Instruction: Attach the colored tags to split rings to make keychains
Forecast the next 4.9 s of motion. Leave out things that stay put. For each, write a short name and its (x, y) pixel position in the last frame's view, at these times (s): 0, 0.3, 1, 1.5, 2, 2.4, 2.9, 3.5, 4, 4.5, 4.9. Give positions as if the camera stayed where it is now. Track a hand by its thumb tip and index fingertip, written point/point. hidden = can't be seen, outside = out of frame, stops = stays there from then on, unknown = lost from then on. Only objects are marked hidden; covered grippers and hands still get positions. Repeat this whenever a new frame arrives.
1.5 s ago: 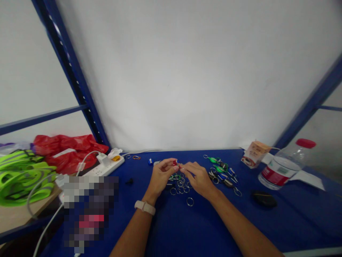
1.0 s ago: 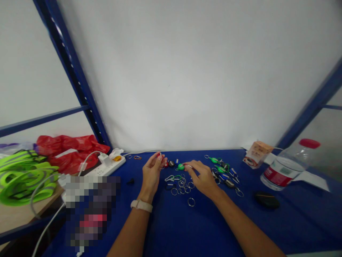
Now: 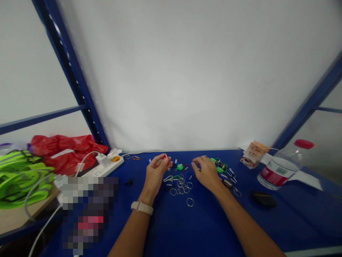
red key tag: (164, 157) (167, 159) (170, 161) (168, 161) (174, 166) (174, 167) (174, 167) (174, 166) stops
left hand: (168, 159)/(166, 156) (171, 161)/(169, 157) (175, 163)/(171, 159) (174, 163)/(170, 159) (177, 165)/(174, 164) (180, 166)/(177, 166) (181, 167)/(179, 169) (180, 166)/(176, 165) stops
right hand: (193, 164)/(193, 164) (176, 174)/(179, 177) (176, 174)/(177, 178) (177, 173)/(176, 176) (179, 169)/(178, 171) (180, 168)/(182, 168) (180, 168)/(181, 173) (179, 169)/(180, 174) (178, 170)/(178, 179) (179, 172)/(177, 172) (178, 172)/(177, 173)

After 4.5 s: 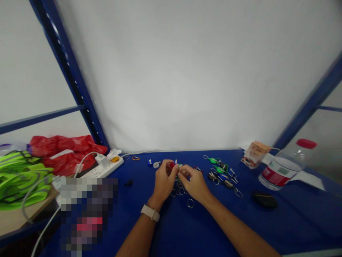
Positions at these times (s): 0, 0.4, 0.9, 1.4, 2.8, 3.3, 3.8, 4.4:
red key tag: (172, 165) (172, 165) (173, 165) (172, 165) (164, 169) (176, 172) (191, 162) (191, 163)
left hand: (177, 165)/(175, 164) (178, 165)/(176, 164) (178, 166)/(177, 165) (178, 166)/(175, 162) (169, 170)/(169, 162) (177, 176)/(177, 164) (170, 172)/(174, 164) (169, 171)/(174, 165)
right hand: (178, 173)/(177, 173) (178, 173)/(177, 174) (179, 173)/(178, 175) (182, 170)/(183, 174) (187, 170)/(188, 176) (180, 171)/(184, 178) (194, 162)/(194, 167) (188, 169)/(185, 168)

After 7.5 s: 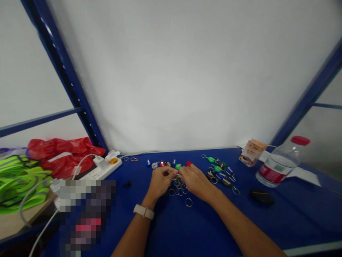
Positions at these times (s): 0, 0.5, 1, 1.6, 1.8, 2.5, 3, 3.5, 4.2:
left hand: (178, 171)/(179, 175) (178, 169)/(181, 172) (178, 169)/(180, 171) (169, 164)/(171, 164) (169, 166)/(170, 166) (168, 170)/(170, 170) (166, 168)/(167, 171) stops
right hand: (179, 175)/(181, 176) (181, 174)/(180, 176) (180, 173)/(180, 176) (186, 165)/(183, 167) (192, 161)/(190, 164) (191, 167)/(186, 166) (186, 169)/(182, 164) (193, 166)/(192, 166) (200, 160)/(200, 162)

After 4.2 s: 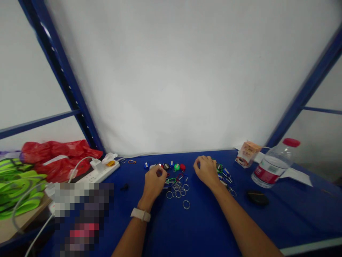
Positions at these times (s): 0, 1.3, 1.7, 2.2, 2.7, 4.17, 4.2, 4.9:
green key tag: hidden (184, 164) (177, 173) (174, 168) (174, 173) (166, 167) stops
left hand: (164, 170)/(164, 175) (172, 172)/(173, 171) (178, 178)/(180, 167) (173, 170)/(174, 163) (179, 178)/(176, 169) (170, 167)/(171, 162) (170, 167)/(171, 162) (172, 168)/(175, 164)
right hand: (197, 162)/(197, 164) (186, 161)/(184, 160) (178, 168)/(175, 168) (176, 173)/(178, 175) (178, 170)/(178, 174) (179, 171)/(177, 172) (179, 171)/(176, 171) (175, 175)/(173, 175)

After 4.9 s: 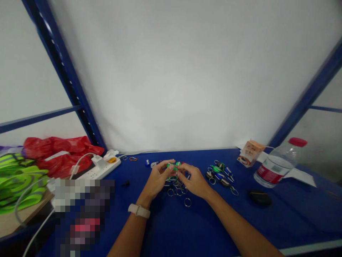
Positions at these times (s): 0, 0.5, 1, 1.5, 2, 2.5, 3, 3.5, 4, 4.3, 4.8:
green key tag: (170, 166) (172, 167) (175, 174) (173, 172) (172, 172) (171, 173) (171, 172) (169, 168) stops
left hand: (174, 166)/(177, 162) (176, 167)/(177, 164) (183, 175)/(181, 173) (179, 172)/(180, 173) (178, 171)/(179, 173) (177, 171)/(178, 173) (176, 173)/(178, 173) (171, 172)/(173, 163) (170, 171)/(172, 164) (169, 171)/(171, 162) (169, 172)/(172, 165)
right hand: (177, 173)/(175, 172) (180, 168)/(182, 174) (180, 167)/(182, 173) (179, 167)/(181, 174) (180, 170)/(182, 172) (181, 169)/(182, 173) (182, 167)/(185, 172) (180, 175)/(184, 179) (185, 174)/(182, 173) (187, 169)/(183, 169) (185, 169)/(181, 171)

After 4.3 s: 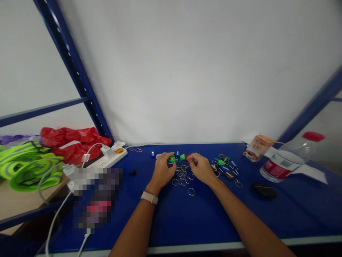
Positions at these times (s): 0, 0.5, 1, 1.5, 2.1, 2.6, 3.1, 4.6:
green key tag: (172, 159) (172, 161) (170, 161) (170, 163) (169, 161) (170, 160) (182, 164) (182, 164)
left hand: (173, 162)/(176, 154) (174, 163)/(177, 156) (172, 160)/(178, 156) (174, 160)/(180, 158) (174, 160)/(178, 153) (173, 162)/(176, 154) (172, 158)/(173, 153) (165, 154)/(166, 156)

